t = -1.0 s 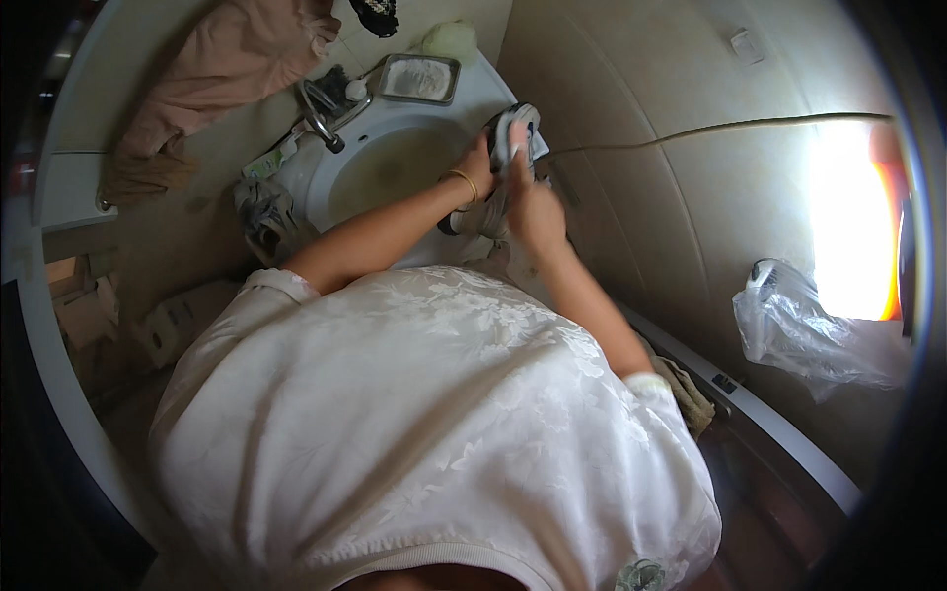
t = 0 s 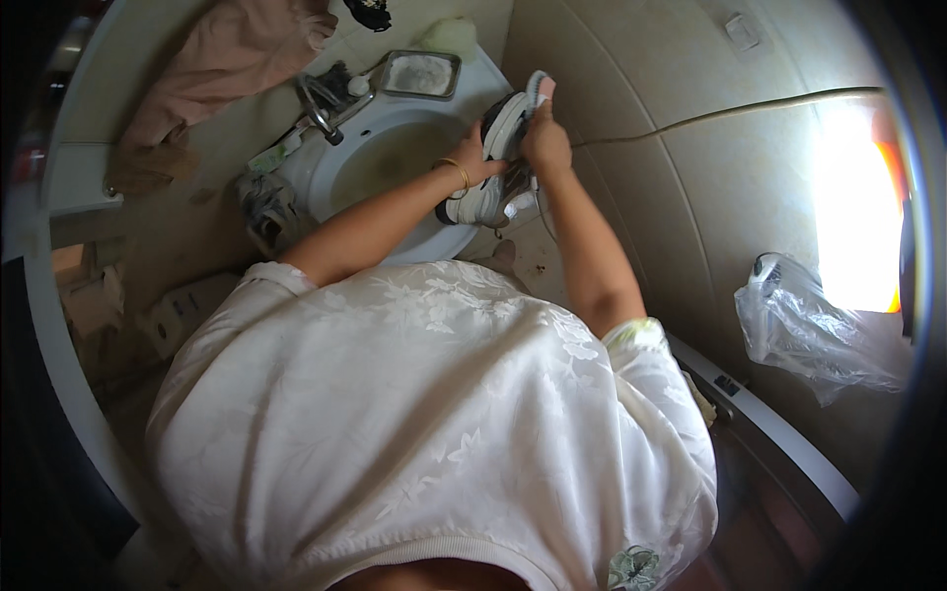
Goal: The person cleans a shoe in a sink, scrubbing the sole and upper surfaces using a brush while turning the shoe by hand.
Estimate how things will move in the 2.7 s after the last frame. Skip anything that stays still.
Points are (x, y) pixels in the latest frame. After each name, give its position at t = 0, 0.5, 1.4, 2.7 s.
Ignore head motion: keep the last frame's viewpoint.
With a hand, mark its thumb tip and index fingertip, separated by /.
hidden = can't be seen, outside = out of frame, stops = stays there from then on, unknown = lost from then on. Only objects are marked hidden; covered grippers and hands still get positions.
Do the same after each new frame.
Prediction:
white and gray sneaker: (494, 160) (482, 151) (485, 156) (482, 132)
pink and white scrub brush: (542, 96) (512, 127) (494, 92) (471, 82)
left hand: (503, 162)/(475, 113) (494, 151)/(461, 111) (497, 154)/(465, 110) (480, 99)/(471, 88)
right hand: (528, 130)/(541, 104) (505, 152)/(518, 131) (513, 129)/(510, 97) (504, 129)/(498, 89)

